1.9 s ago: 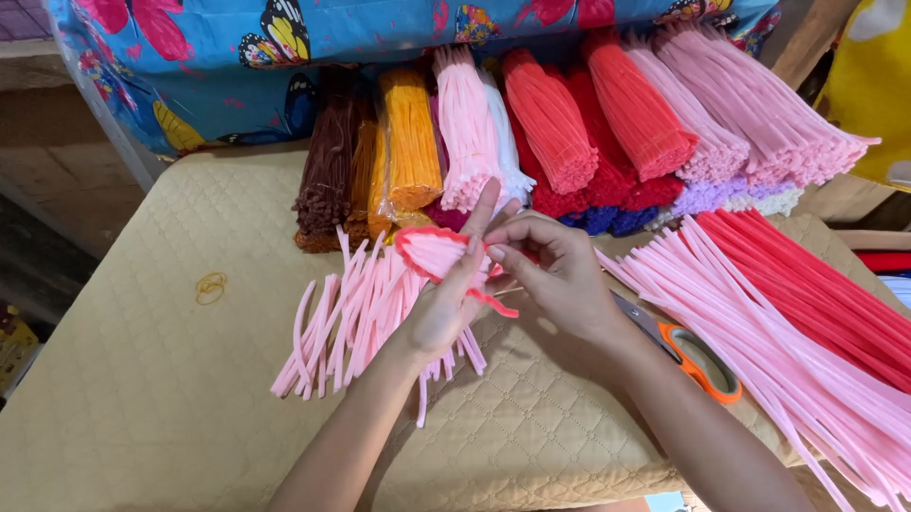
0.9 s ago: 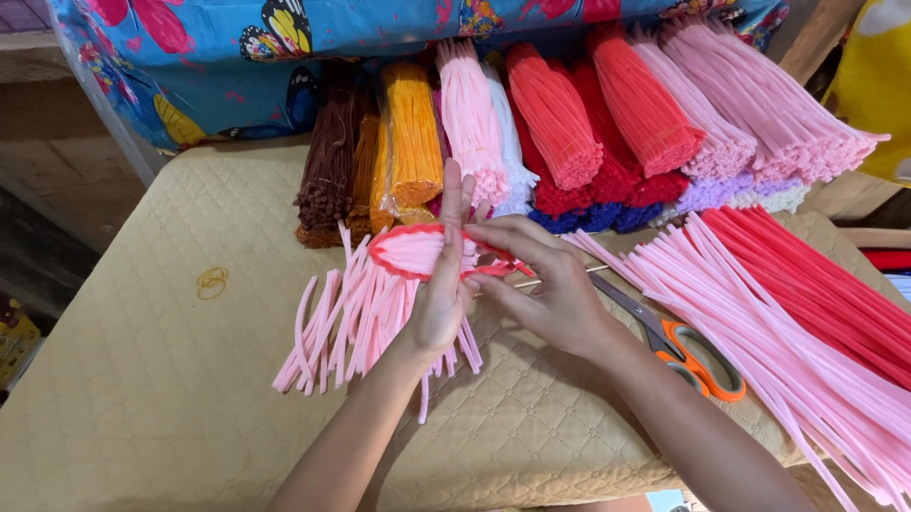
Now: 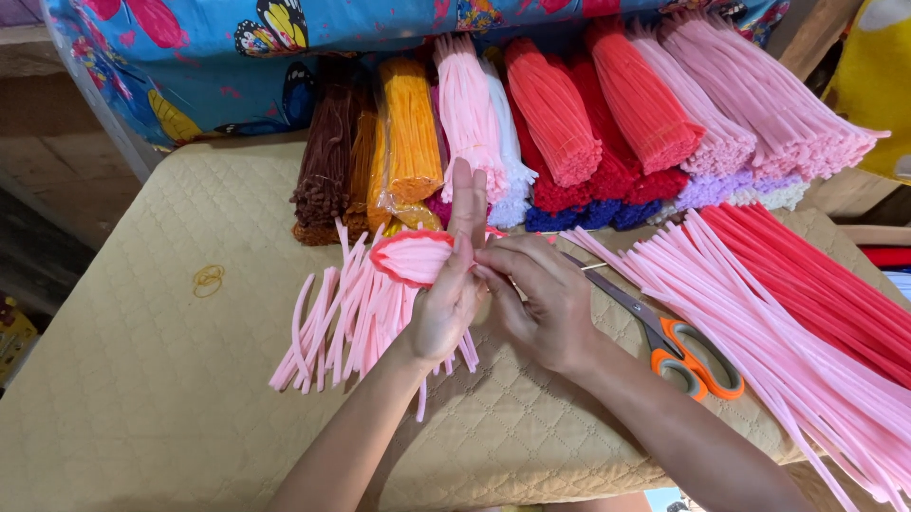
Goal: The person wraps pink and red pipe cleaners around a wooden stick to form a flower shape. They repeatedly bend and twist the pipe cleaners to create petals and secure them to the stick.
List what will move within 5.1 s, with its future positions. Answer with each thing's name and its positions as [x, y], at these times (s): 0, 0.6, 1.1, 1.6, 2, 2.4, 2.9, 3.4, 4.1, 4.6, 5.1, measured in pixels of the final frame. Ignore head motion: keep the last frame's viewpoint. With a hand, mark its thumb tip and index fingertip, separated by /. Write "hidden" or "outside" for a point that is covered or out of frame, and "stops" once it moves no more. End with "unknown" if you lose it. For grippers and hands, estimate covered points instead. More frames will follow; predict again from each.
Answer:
pink pipe cleaner petal with red edge: [421, 259] [460, 272] [466, 322] [472, 330] [502, 342] [514, 251] [502, 253] [520, 255] [514, 267] [504, 253] [494, 239]
left hand: [463, 232]/[463, 170] [381, 217]/[491, 236] [484, 304]/[494, 315] [499, 312]/[496, 317] [520, 346]/[513, 350] [501, 263]/[486, 268] [500, 250]/[487, 252] [516, 263]/[509, 272] [512, 285]/[503, 278] [502, 292]/[504, 296] [501, 214]/[491, 211]
right hand: [480, 267]/[473, 254] [516, 262]/[507, 255] [513, 293]/[506, 287] [517, 303]/[513, 293] [553, 291]/[552, 294] [524, 301]/[518, 276] [527, 271]/[527, 270] [531, 259]/[524, 260] [527, 273]/[522, 281] [515, 296]/[512, 303] [507, 267]/[500, 268]

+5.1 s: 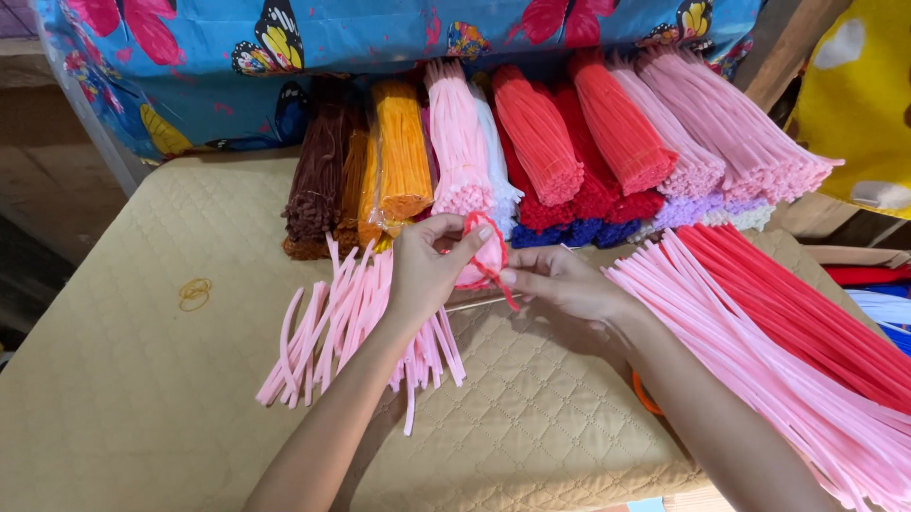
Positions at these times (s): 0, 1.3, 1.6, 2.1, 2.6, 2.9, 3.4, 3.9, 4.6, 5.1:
short pink pipe cleaner: hidden hidden [472, 251] [450, 239] [446, 236] [458, 232] [501, 283] [466, 240] [452, 233] [385, 217]
left hand: [489, 230]/[480, 227] [422, 215]/[425, 201] [433, 224]/[435, 211] [411, 206]/[409, 195] [389, 204]/[393, 194] [393, 199]/[394, 187] [498, 256]/[492, 245] [434, 218]/[437, 218] [419, 219]/[422, 220] [383, 215]/[389, 214]
right hand: [494, 281]/[488, 282] [432, 331]/[449, 333] [509, 284]/[508, 283] [496, 282]/[485, 277] [498, 270]/[492, 265] [524, 227]/[516, 215] [494, 257]/[504, 208] [466, 270]/[475, 246] [479, 251]/[480, 243] [443, 320]/[449, 323]

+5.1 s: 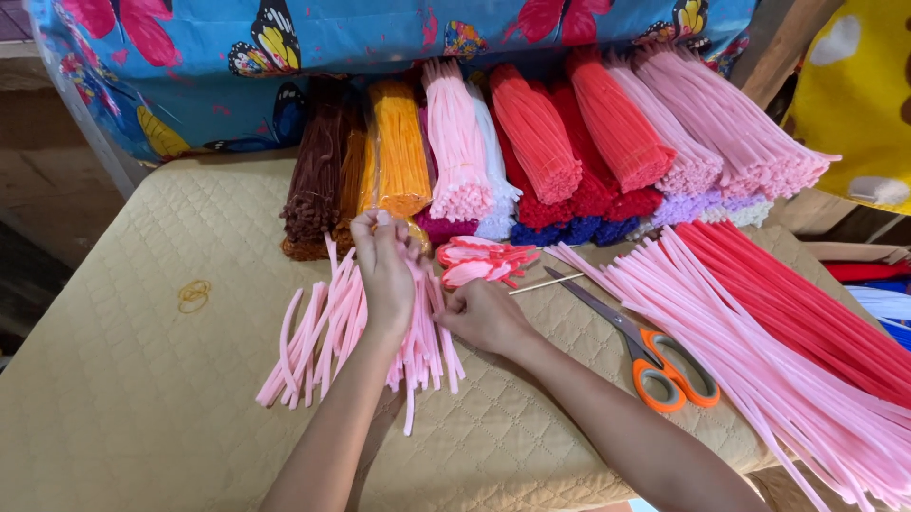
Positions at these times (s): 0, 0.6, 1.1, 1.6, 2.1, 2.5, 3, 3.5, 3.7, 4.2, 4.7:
short pink pipe cleaner: [383, 218] [410, 246] [343, 243] [354, 243] [403, 246] [437, 261] [391, 248] [406, 238] [388, 231] [402, 242] [381, 240]
short pink pipe cleaner: hidden [479, 294] [437, 225] [439, 234] [483, 263] [494, 283] [458, 237] [445, 251] [424, 247] [408, 234] [388, 234]
left hand: [381, 216]/[387, 214] [456, 231]/[456, 220] [370, 205]/[372, 199] [390, 207]/[384, 200] [456, 228]/[450, 220] [497, 255]/[488, 240] [434, 220]/[433, 218] [432, 210]/[446, 216] [399, 207]/[431, 209] [441, 229]/[440, 235] [424, 220]/[419, 217]
right hand: [442, 320]/[448, 323] [466, 281]/[460, 275] [502, 240]/[496, 231] [482, 260]/[476, 248] [521, 218]/[514, 201] [493, 260]/[505, 212] [468, 258]/[478, 236] [457, 267]/[458, 265] [447, 322]/[451, 326] [487, 287]/[487, 280] [475, 287]/[477, 279]

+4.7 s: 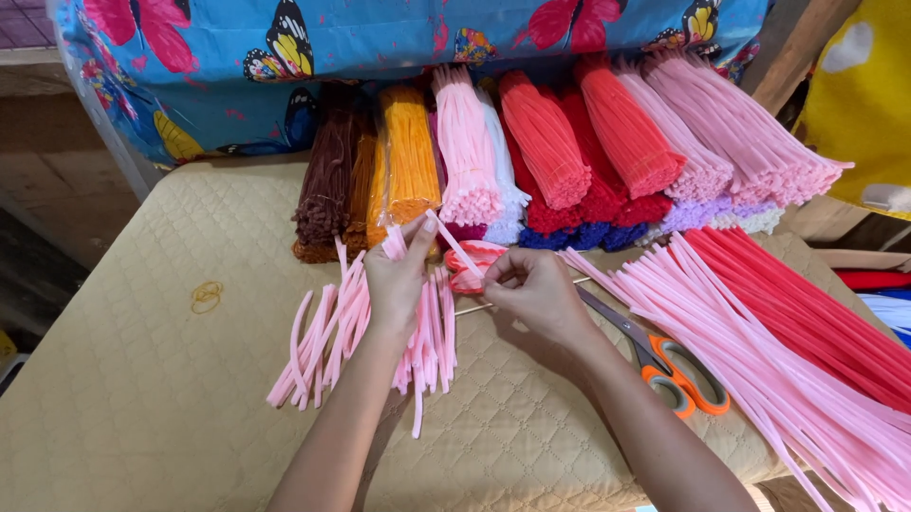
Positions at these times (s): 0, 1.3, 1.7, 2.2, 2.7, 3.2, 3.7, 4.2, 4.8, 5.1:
short pink pipe cleaner: [391, 245] [451, 263] [409, 250] [402, 252] [401, 249] [438, 259] [455, 268] [419, 234] [442, 266] [424, 265]
short pink pipe cleaner: [399, 239] [458, 255] [413, 245] [407, 247] [406, 244] [444, 251] [474, 238] [450, 267] [465, 240] [437, 249]
short pink pipe cleaner: [455, 246] [504, 293] [472, 248] [469, 243] [462, 242] [471, 226] [505, 225] [467, 237] [481, 229] [454, 231]
left hand: [434, 225]/[429, 222] [502, 258]/[502, 252] [444, 231]/[445, 230] [434, 222]/[435, 221] [435, 223]/[437, 221] [486, 248]/[485, 245] [492, 252]/[492, 251] [438, 228]/[449, 185] [485, 261]/[484, 242] [475, 236]/[471, 236]
right hand: [483, 293]/[485, 284] [499, 266]/[514, 215] [479, 270]/[489, 247] [484, 261]/[488, 246] [484, 269]/[482, 270] [484, 268]/[480, 260] [500, 250]/[496, 246] [476, 270]/[474, 278] [507, 242]/[501, 249] [485, 250]/[485, 257]

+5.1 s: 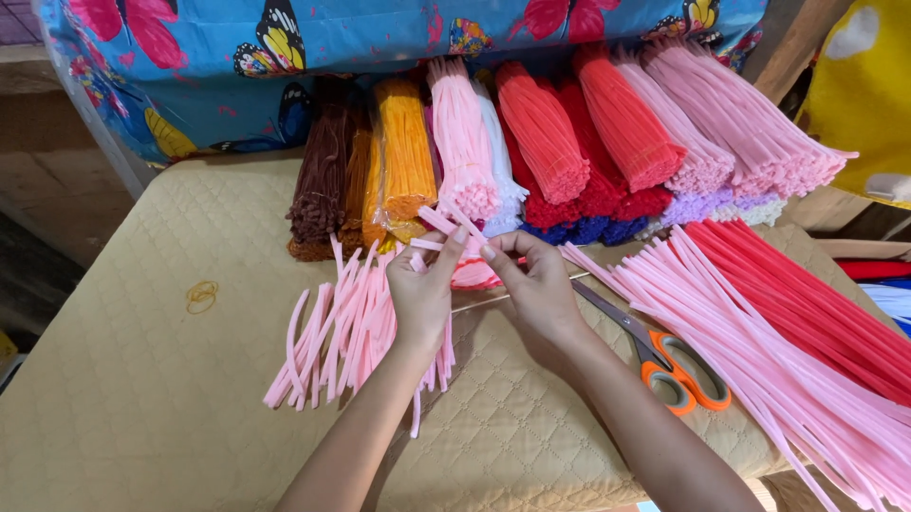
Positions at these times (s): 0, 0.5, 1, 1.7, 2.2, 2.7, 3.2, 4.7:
short pink pipe cleaner: [417, 262] [419, 271] [445, 270] [423, 260] [437, 280] [475, 230] [490, 222] [427, 254]
short pink pipe cleaner: [430, 245] [423, 248] [455, 231] hidden hidden hidden hidden hidden
short pink pipe cleaner: [447, 226] [442, 230] [474, 224] [453, 224] [422, 216] [461, 224] [462, 233] [444, 230]
left hand: [468, 231]/[465, 231] [460, 243]/[456, 240] [503, 248]/[497, 239] [482, 245]/[480, 254] [443, 212]/[437, 241] [488, 244]/[482, 246] [482, 242]/[480, 249] [472, 239]/[463, 235]
right hand: [480, 245]/[479, 252] [474, 248]/[475, 249] [491, 244]/[489, 244] [472, 281]/[471, 280] [447, 289]/[450, 289] [489, 250]/[485, 247] [488, 247]/[490, 244] [474, 248]/[476, 250]

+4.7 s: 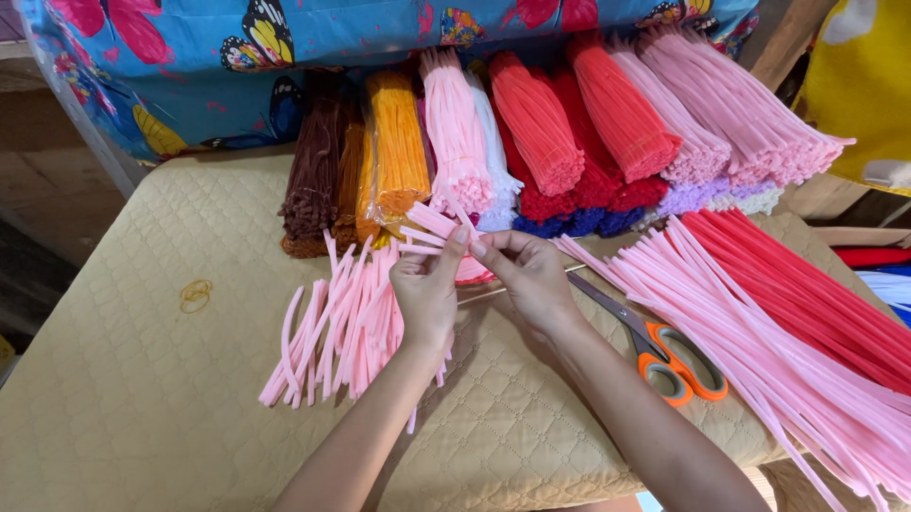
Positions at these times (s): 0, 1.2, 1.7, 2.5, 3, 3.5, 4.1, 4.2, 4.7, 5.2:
short pink pipe cleaner: [438, 225] [497, 293] [455, 250] [458, 253] [460, 254] [432, 239] [377, 228] [347, 225] [319, 226] [440, 238]
long red pipe cleaner: hidden hidden hidden [790, 260] [799, 240] [744, 303] [457, 251] [445, 240] [427, 198] [507, 289]
left hand: [467, 233]/[457, 229] [517, 307]/[522, 341] [478, 247]/[508, 249] [481, 250]/[510, 251] [484, 251]/[513, 249] [450, 227]/[475, 209] [386, 208]/[409, 188] [352, 202]/[372, 179] [311, 199]/[322, 178] [458, 229]/[474, 210]
right hand: [469, 242]/[471, 244] [555, 276]/[547, 259] [783, 274]/[792, 290] [791, 271]/[797, 283] [801, 241]/[789, 259] [616, 175]/[609, 159] [470, 260]/[463, 257] [488, 261]/[483, 263] [560, 201]/[558, 200] [523, 207]/[532, 182]

